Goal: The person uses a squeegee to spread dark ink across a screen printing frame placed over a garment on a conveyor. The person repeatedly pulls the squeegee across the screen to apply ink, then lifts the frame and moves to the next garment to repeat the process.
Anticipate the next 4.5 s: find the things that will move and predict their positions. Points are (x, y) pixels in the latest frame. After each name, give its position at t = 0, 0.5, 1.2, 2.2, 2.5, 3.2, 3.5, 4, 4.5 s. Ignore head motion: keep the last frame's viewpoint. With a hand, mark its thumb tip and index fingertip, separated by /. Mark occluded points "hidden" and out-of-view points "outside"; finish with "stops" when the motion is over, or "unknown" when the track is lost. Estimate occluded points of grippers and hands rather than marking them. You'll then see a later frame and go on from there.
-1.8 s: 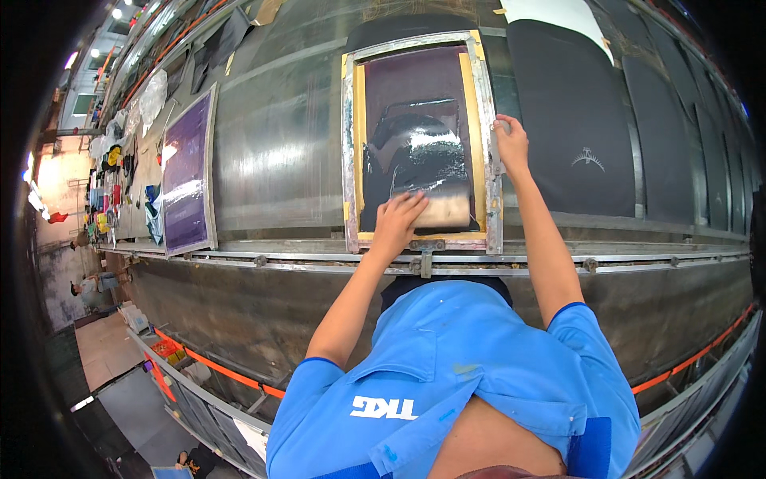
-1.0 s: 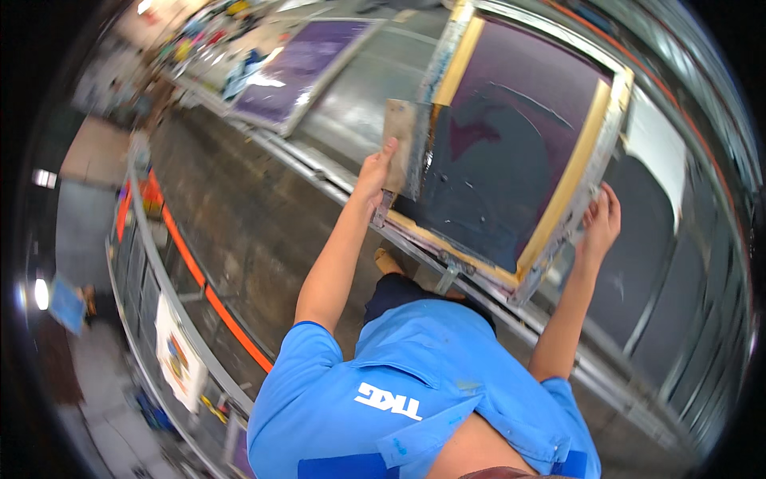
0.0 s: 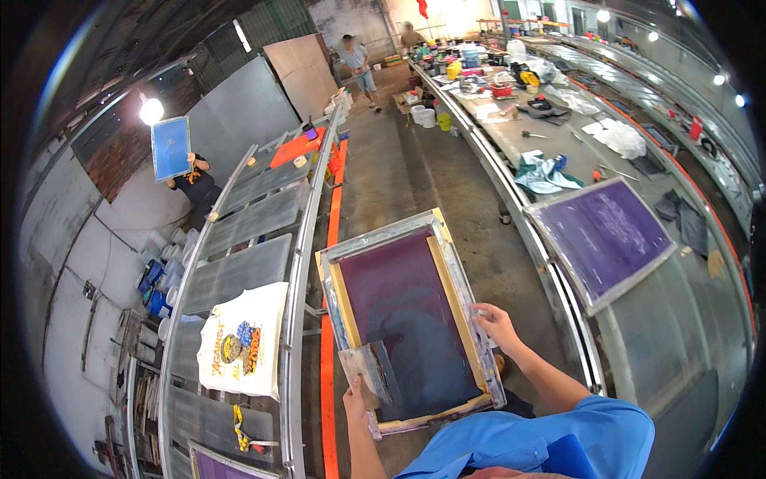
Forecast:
metal screen printing frame with yellow tape: (405, 317) (381, 242) (380, 164) (395, 113) (397, 101) (399, 91) (392, 85) (391, 78) (372, 75)
wooden squeegee: (369, 375) (350, 292) (354, 191) (377, 131) (380, 114) (384, 100) (378, 93) (378, 86) (360, 84)
left hand: (357, 376)/(364, 381) (340, 291)/(347, 303) (347, 185)/(352, 198) (372, 127)/(373, 137) (375, 108)/(376, 118) (381, 96)/(382, 104) (376, 89)/(377, 97) (375, 84)/(375, 89) (357, 81)/(358, 87)
right hand: (474, 318)/(472, 308) (429, 235)/(432, 236) (416, 155)/(417, 157) (419, 109)/(419, 110) (419, 98)/(420, 99) (418, 88)/(419, 89) (410, 80)/(410, 82) (409, 73)/(410, 74) (385, 70)/(385, 70)

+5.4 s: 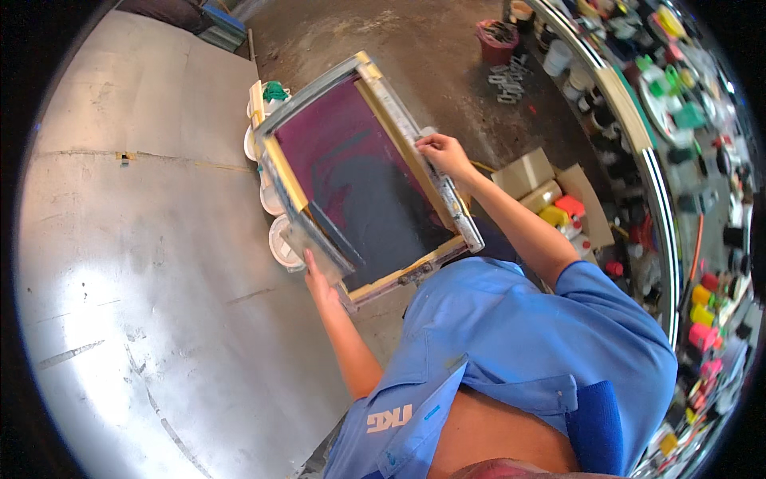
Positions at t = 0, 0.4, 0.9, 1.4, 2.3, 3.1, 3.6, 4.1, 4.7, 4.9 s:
metal screen printing frame with yellow tape: (363, 180) (354, 76) (355, 8) outside outside outside outside outside (659, 6) (670, 22)
wooden squeegee: (316, 248) (316, 136) (313, 43) outside outside outside outside outside outside (666, 12)
left hand: (306, 250)/(315, 249) (305, 130)/(313, 143) (307, 35)/(314, 52) outside outside outside outside unknown
right hand: (418, 148)/(416, 146) (405, 48)/(405, 49) outside outside outside outside outside outside outside/(645, 1) (655, 15)/(656, 17)

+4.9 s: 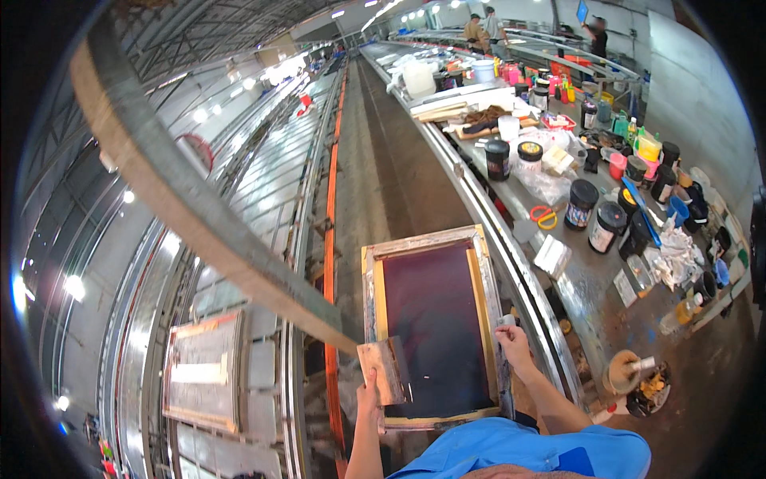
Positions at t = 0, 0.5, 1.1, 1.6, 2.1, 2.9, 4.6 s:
metal screen printing frame with yellow tape: (433, 328) (402, 249) (377, 182) (368, 148) (364, 123) (358, 103) (355, 82)
wooden squeegee: (383, 372) (365, 296) (343, 218) (339, 173) (343, 140) (342, 116) (343, 90)
left hand: (372, 369)/(377, 378) (353, 291)/(364, 302) (339, 213)/(346, 225) (334, 168)/(339, 179) (338, 137)/(342, 146) (340, 112)/(344, 120) (341, 88)/(344, 93)
right hand: (497, 333)/(497, 331) (445, 239)/(445, 240) (405, 171)/(404, 172) (394, 141)/(395, 143) (387, 116)/(387, 117) (377, 96)/(377, 97) (367, 78)/(367, 79)

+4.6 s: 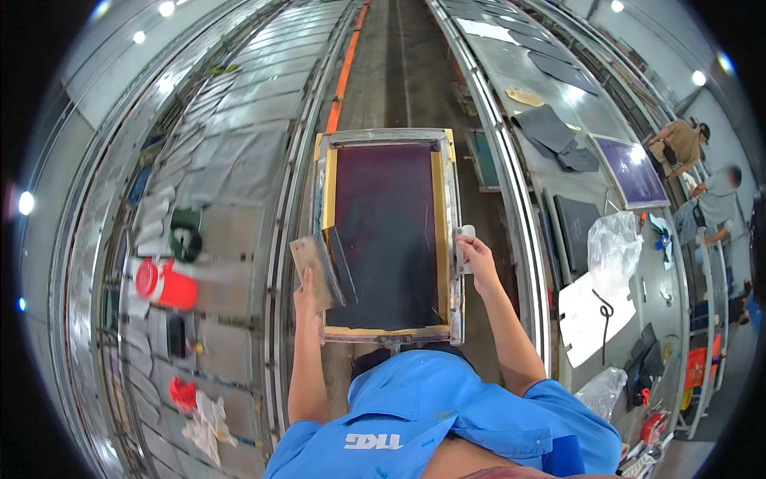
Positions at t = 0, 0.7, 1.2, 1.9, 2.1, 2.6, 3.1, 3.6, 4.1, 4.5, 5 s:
metal screen printing frame with yellow tape: (387, 234) (409, 104) (392, 63) (399, 35) (400, 28) (423, 9) (468, 4) (471, 15) (468, 13) (468, 17) (469, 10)
wooden squeegee: (318, 272) (353, 127) (347, 79) (361, 39) (370, 28) (387, 10) outside (460, 12) (456, 8) (452, 17) (478, 18)
left hand: (309, 265)/(319, 273) (348, 118)/(351, 131) (342, 72)/(345, 86) (371, 33)/(367, 40) (390, 23)/(386, 30) (386, 5)/(384, 11) outside/(450, 1) (460, 7)/(458, 14) (450, 8)/(451, 8) (449, 14)/(454, 18) (474, 15)/(479, 17)
right hand: (459, 244)/(456, 241) (455, 109)/(453, 110) (425, 58)/(424, 60) (423, 28)/(423, 30) (420, 20)/(420, 21) (438, 1)/(447, 3) (482, 14)/(487, 17) (481, 24)/(485, 28) (478, 23)/(482, 25) (476, 25)/(482, 28) (477, 20)/(481, 21)

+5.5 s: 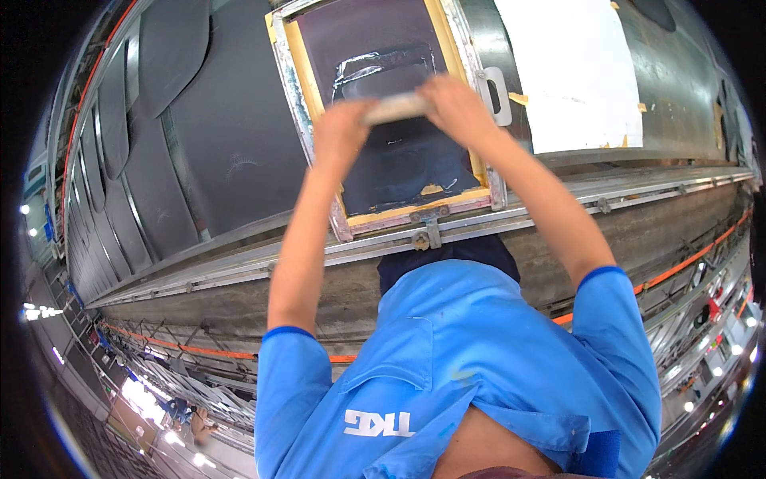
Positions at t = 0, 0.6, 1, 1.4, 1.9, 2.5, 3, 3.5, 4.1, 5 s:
metal screen printing frame with yellow tape: (385, 108) (385, 108) (387, 99) (351, 108) (255, 155) (240, 163) (240, 163) (240, 163) (240, 163) (180, 202)
wooden squeegee: (393, 109) (417, 174) (430, 156) (392, 197) (284, 223) (264, 182) (263, 176) (244, 123) (270, 204) (206, 247)
left hand: (363, 123)/(374, 101) (383, 182)/(396, 164) (402, 176)/(415, 153) (364, 218)/(374, 193) (267, 239)/(267, 218) (245, 196)/(247, 181) (243, 186)/(248, 172) (226, 138)/(226, 121) (254, 218)/(253, 204) (201, 262)/(195, 246)
right hand: (435, 110)/(422, 91) (446, 179)/(438, 156) (480, 66)/(481, 60) (462, 49)/(460, 47) (331, 101)/(335, 96) (307, 115)/(317, 99) (291, 177)/(275, 160) (270, 121)/(259, 107) (294, 200)/(295, 173) (209, 163)/(215, 156)

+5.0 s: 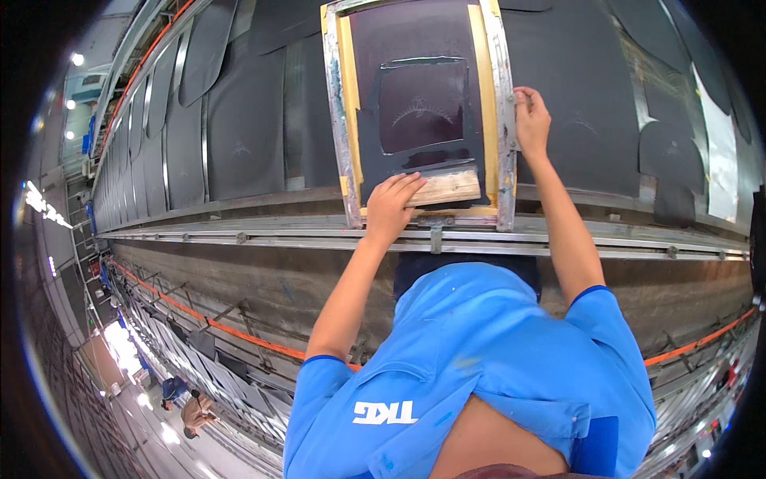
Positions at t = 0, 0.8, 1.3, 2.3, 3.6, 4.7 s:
metal screen printing frame with yellow tape: (419, 110) (388, 108) (388, 108) (388, 108) (271, 138) (258, 144)
wooden squeegee: (440, 187) (404, 142) (407, 146) (400, 169) (269, 210) (263, 127)
left hand: (407, 204)/(423, 178) (372, 152)/(385, 134) (374, 154)/(387, 136) (371, 177)/(380, 160) (256, 219)/(259, 204) (248, 135)/(251, 122)
right hand: (519, 93)/(517, 92) (470, 99)/(482, 86) (439, 159)/(430, 134) (450, 142)/(465, 124) (325, 109)/(333, 106) (282, 128)/(278, 115)

